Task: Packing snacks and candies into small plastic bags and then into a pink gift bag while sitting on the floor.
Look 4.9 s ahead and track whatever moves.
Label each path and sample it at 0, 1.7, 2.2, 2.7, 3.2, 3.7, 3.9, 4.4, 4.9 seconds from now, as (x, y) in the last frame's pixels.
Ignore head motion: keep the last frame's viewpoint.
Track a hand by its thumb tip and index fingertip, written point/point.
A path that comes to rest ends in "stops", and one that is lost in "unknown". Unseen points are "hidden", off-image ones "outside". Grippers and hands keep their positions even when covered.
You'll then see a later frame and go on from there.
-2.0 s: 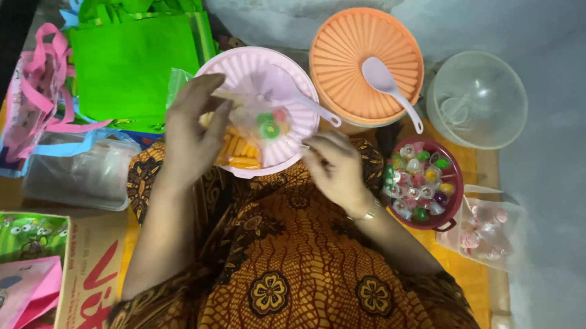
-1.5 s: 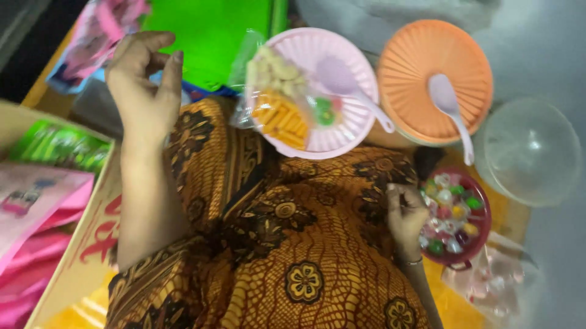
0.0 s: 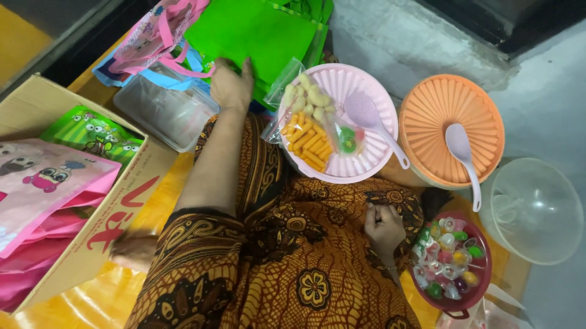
pink cartoon gift bag: (156, 37) outside (229, 96) (260, 167) (270, 187) (279, 195) (275, 197) (284, 197) (259, 173)
left hand: (247, 59)/(231, 65) outside (242, 125)/(240, 125) (301, 246)/(299, 227) (308, 198)/(292, 174) (219, 156)/(217, 155) (216, 159)/(211, 130) (257, 178)/(272, 144) (163, 139)/(185, 110)
right hand: (373, 204)/(373, 218) (371, 198)/(369, 208) (355, 201)/(353, 203) (296, 185)/(292, 182) (301, 198)/(295, 197) (344, 182)/(346, 188) (338, 196)/(339, 187) (319, 192)/(297, 167) (373, 221)/(371, 203)

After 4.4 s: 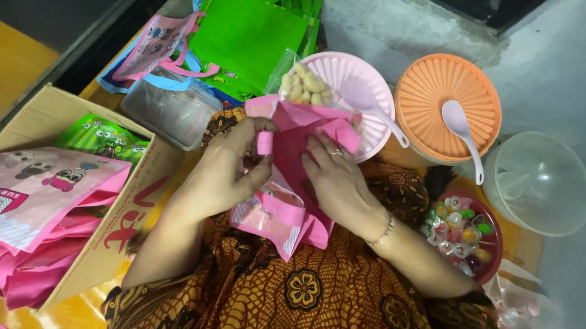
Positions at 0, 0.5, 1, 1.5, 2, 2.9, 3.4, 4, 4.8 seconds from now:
pink cartoon gift bag: (291, 174) (273, 155) (280, 161) (268, 132) (241, 113) (286, 158) (269, 169) (262, 163) (267, 164)
left hand: (265, 163)/(276, 130) (175, 134)/(193, 104) (229, 143)/(254, 124) (233, 121)/(227, 118) (128, 84)/(158, 60) (259, 140)/(244, 162) (244, 129)/(247, 129) (204, 148)/(226, 92) (203, 151)/(233, 98)
right hand: (324, 178)/(302, 155) (379, 199)/(376, 182) (407, 185)/(397, 183) (282, 184)/(316, 169) (354, 186)/(368, 196) (356, 261)/(345, 236) (263, 174)/(257, 147) (290, 199)/(280, 206) (333, 126)/(332, 120)

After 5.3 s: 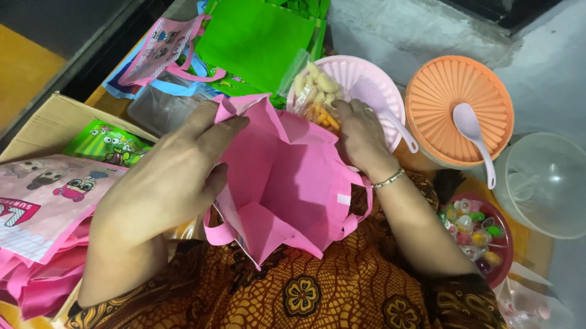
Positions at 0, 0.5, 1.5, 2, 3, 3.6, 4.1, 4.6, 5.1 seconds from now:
pink cartoon gift bag: (284, 178) (282, 177) (287, 186) (288, 182) (268, 178) (271, 179) (280, 178) stops
clear bag of orange stick snacks: (322, 115) (343, 108) (254, 171) (269, 150) (244, 154) (255, 143) (260, 145) (256, 136) (255, 138)
clear bag of pale puffed snacks: (316, 84) (316, 84) (316, 84) (316, 84) (316, 84) (316, 84) (311, 81) (269, 168) (266, 179)
left hand: (218, 169)/(243, 117) (217, 170)/(243, 122) (229, 169)/(258, 120) (247, 169)/(272, 126) (226, 156)/(254, 119) (224, 163)/(253, 125) (229, 164)/(259, 130) (224, 156)/(250, 109) (225, 154)/(246, 111)
right hand: (348, 129)/(335, 105) (334, 124)/(348, 99) (265, 174)/(260, 141) (237, 187)/(241, 156) (249, 169)/(230, 134) (298, 139)/(297, 142) (310, 92)/(311, 67) (282, 162)/(262, 151) (279, 194)/(279, 193)

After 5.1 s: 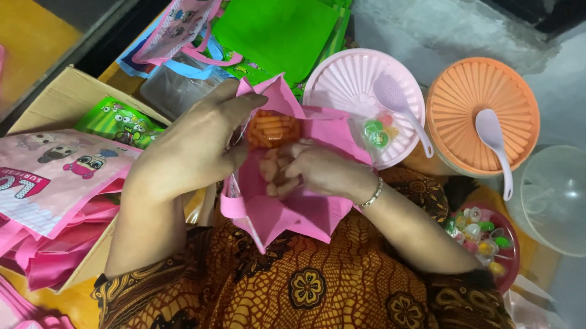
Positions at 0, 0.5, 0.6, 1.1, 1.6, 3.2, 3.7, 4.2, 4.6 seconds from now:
pink cartoon gift bag: (291, 169) (296, 169) (298, 169) (297, 169) (297, 168) hidden hidden (287, 149) (272, 151)
small clear bag of colorful candies: (379, 131) (379, 131) (377, 134) (319, 136) (267, 139) hidden hidden (253, 122) hidden
clear bag of orange stick snacks: (273, 129) (275, 127) (276, 129) (274, 128) (277, 120) hidden hidden (280, 117) (264, 117)
clear bag of pale puffed snacks: (277, 171) (265, 171) (266, 172) (265, 172) (270, 173) hidden hidden (261, 160) (251, 164)
small clear drink bottle: hidden hidden hidden hidden hidden outside outside (421, 192) (254, 156)
right hand: (290, 187)/(289, 187) (347, 157)/(338, 154) (373, 128)/(370, 123) (387, 121)/(386, 104) (277, 172)/(269, 171) (500, 297)/(520, 315) (529, 328)/outside (477, 210)/(476, 181) (241, 169)/(239, 155)

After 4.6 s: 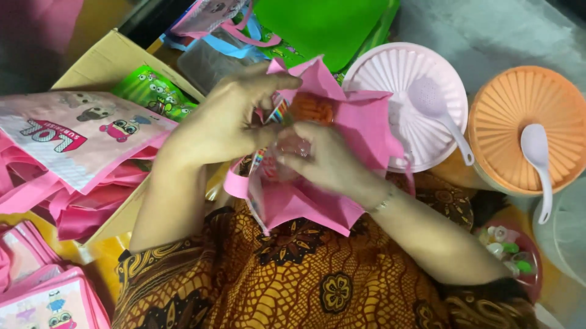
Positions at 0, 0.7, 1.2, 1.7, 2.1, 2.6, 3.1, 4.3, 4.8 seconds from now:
pink cartoon gift bag: (316, 146) (306, 140) (308, 147) (315, 142) (327, 113) (441, 130) (404, 130) (407, 138) (396, 144)
small clear bag of colorful candies: hidden hidden hidden (295, 104) (321, 95) (436, 129) hidden hidden hidden
clear bag of orange stick snacks: (313, 110) (311, 102) (316, 102) (324, 99) (356, 85) (464, 141) hidden hidden hidden
clear bag of pale puffed snacks: (293, 157) (276, 161) (296, 152) (316, 144) (346, 118) (423, 155) hidden hidden hidden
small clear drink bottle: (293, 148) (277, 134) (284, 133) (291, 133) (297, 131) (426, 128) (408, 124) hidden hidden
left hand: (275, 128)/(301, 85) (259, 117)/(282, 64) (284, 129)/(303, 83) (285, 119)/(302, 77) (270, 73)/(308, 22) (430, 38)/(500, 40) (397, 86)/(386, 71) (437, 125)/(431, 120) (420, 124)/(420, 119)
right hand: (278, 160)/(277, 145) (289, 128)/(283, 118) (266, 156)/(273, 134) (392, 169)/(345, 139) (359, 116)/(362, 118) (452, 158)/(468, 183) (445, 157)/(451, 166) (452, 108)/(460, 104) (439, 119)/(450, 121)

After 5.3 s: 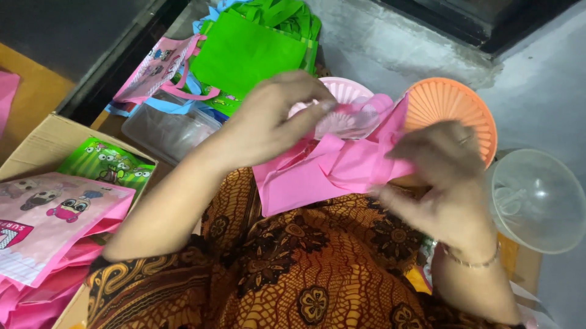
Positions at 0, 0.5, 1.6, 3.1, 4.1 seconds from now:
pink cartoon gift bag: (330, 160) (330, 161) (341, 166) (336, 166) (327, 166)
left hand: (326, 107)/(334, 107) (300, 185)/(292, 138) (327, 178)/(304, 173) (297, 166)/(317, 156) (270, 188)/(273, 171)
right hand: (368, 187)/(389, 165) (374, 196)/(389, 183) (438, 147)/(442, 146) (392, 169)/(396, 153) (394, 181)/(376, 137)

